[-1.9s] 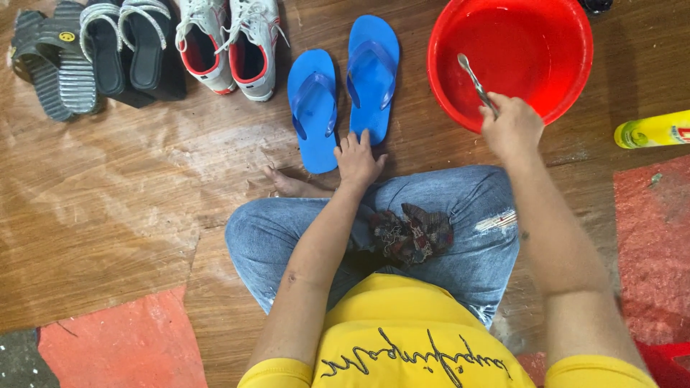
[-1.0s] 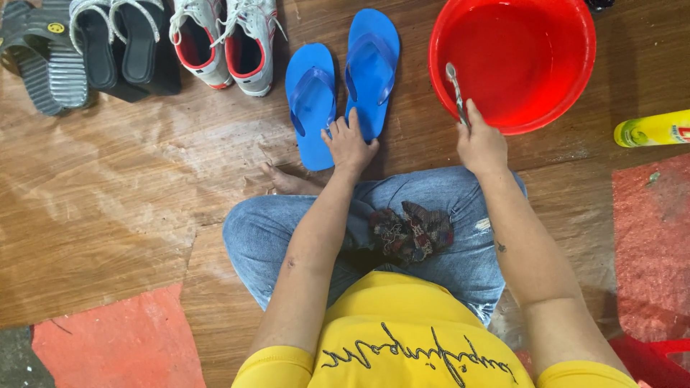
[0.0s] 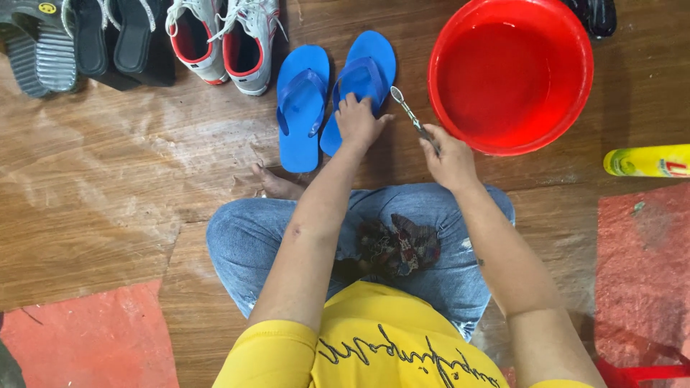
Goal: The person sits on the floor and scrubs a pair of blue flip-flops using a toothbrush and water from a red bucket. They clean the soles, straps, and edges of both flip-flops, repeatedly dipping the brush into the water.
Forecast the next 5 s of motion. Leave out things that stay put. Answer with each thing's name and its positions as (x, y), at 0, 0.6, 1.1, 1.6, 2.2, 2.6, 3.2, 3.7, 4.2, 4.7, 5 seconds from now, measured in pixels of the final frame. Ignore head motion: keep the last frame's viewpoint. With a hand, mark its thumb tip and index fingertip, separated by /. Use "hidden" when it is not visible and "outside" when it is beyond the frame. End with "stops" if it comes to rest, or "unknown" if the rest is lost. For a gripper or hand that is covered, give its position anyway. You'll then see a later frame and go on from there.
toothbrush: (414, 119) (392, 126) (375, 134) (375, 125) (378, 132) (378, 133) (380, 126) (383, 122) (393, 103) (367, 119) (364, 112)
blue flip-flop: (361, 91) (352, 106) stops
left hand: (388, 119)/(370, 103) (369, 128)/(358, 126) (338, 123)/(337, 117) stops
right hand: (422, 141)/(421, 127) (406, 143)/(405, 137) (397, 152)/(379, 139) (393, 145)/(375, 125) (400, 153)/(382, 136) (402, 152)/(380, 137) (395, 147)/(384, 140) (400, 145)/(388, 136) (409, 123)/(398, 105) (387, 137)/(372, 122) (384, 132)/(371, 117)

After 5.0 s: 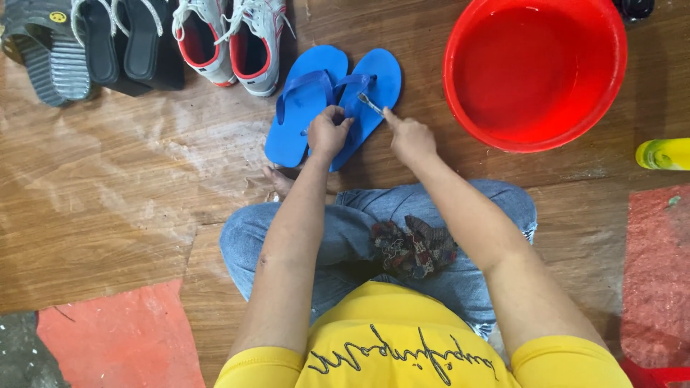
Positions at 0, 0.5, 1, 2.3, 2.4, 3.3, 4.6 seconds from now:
toothbrush: (375, 108) (365, 107) (379, 98) (399, 110) (408, 89) (387, 84) (417, 107)
blue flip-flop: (361, 105) (364, 103) (363, 102) (361, 104) (362, 103) (361, 105) (377, 124)
left hand: (350, 121)/(344, 114) (352, 120)/(347, 114) (352, 121)/(347, 114) (353, 121)/(336, 97) (355, 121)/(338, 92) (360, 132)/(366, 109) (395, 154)/(383, 111)
right hand: (396, 128)/(383, 113) (381, 133)/(368, 110) (394, 117)/(384, 99) (415, 130)/(405, 115) (421, 116)/(414, 92) (398, 115)/(388, 89) (423, 131)/(418, 111)

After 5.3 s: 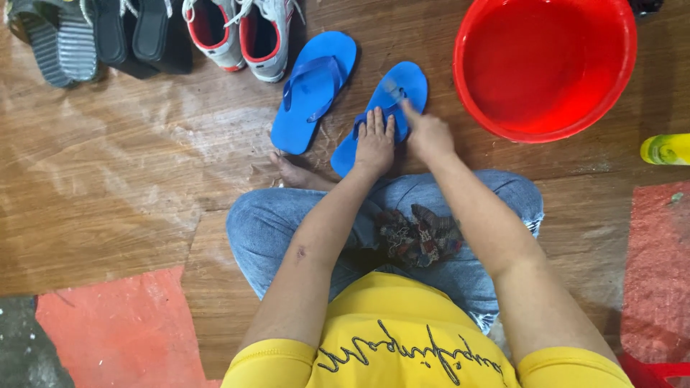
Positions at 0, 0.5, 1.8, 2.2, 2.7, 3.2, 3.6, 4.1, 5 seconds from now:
toothbrush: (400, 98) (406, 90) (406, 89) (404, 90) (397, 86) (424, 108) (420, 107) (422, 95) (413, 85)
right hand: (416, 130)/(400, 102) (419, 118)/(410, 94) (415, 113)/(411, 95) (414, 113)/(410, 94) (410, 107)/(403, 91) (437, 128)/(430, 115) (431, 128)/(425, 112) (431, 117)/(428, 100) (421, 108)/(416, 88)

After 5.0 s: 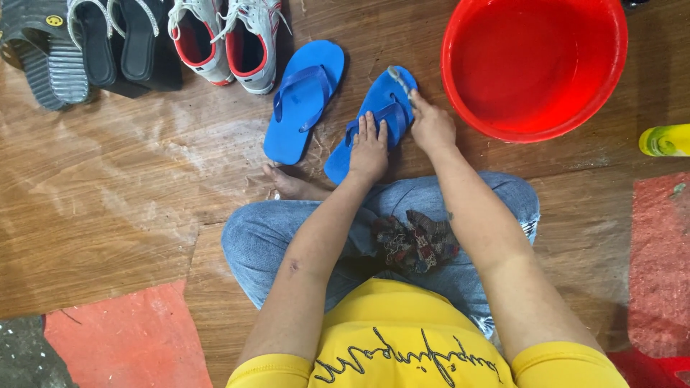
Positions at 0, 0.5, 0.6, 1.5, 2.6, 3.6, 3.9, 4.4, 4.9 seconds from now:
toothbrush: (406, 88) (409, 85) (408, 88) (404, 104) (407, 98) (407, 101) (404, 93) (390, 128) (398, 105)
blue flip-flop: (375, 123) (375, 123) (375, 122) (377, 122) (375, 123) (363, 98) (376, 99) stops
left hand: (386, 154)/(383, 122) (385, 152)/(382, 122) (386, 153)/(382, 122) (387, 152)/(384, 121) (386, 153)/(383, 122) (363, 100)/(351, 89) (372, 143)/(352, 98) (368, 147)/(340, 101) (366, 146)/(347, 102)
right hand: (417, 112)/(410, 91) (418, 110)/(416, 90) (417, 112)/(414, 93) (419, 124)/(410, 111) (416, 121)/(411, 106) (416, 129)/(413, 107) (418, 113)/(410, 92) (415, 143)/(400, 132) (415, 124)/(404, 112)

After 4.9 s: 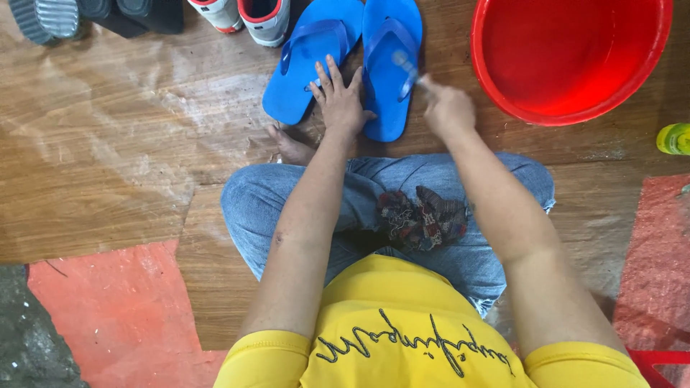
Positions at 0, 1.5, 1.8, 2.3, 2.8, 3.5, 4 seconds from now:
toothbrush: (414, 73) (405, 89) (396, 92) (403, 88) (402, 85) (415, 132) (489, 84)
blue flip-flop: (390, 65) (395, 65) (395, 63) (397, 65) (396, 66) (407, 90) (415, 75)
left hand: (375, 116)/(360, 66) (377, 116)/(371, 70) (377, 115)/(371, 72) (377, 115)/(372, 71) (378, 114)/(372, 69) (379, 135)/(372, 69) (387, 106)/(368, 92)
right hand: (431, 95)/(420, 82) (420, 115)/(410, 89) (408, 120)/(401, 96) (416, 118)/(407, 90) (420, 110)/(406, 88) (447, 145)/(426, 137) (494, 107)/(493, 89)

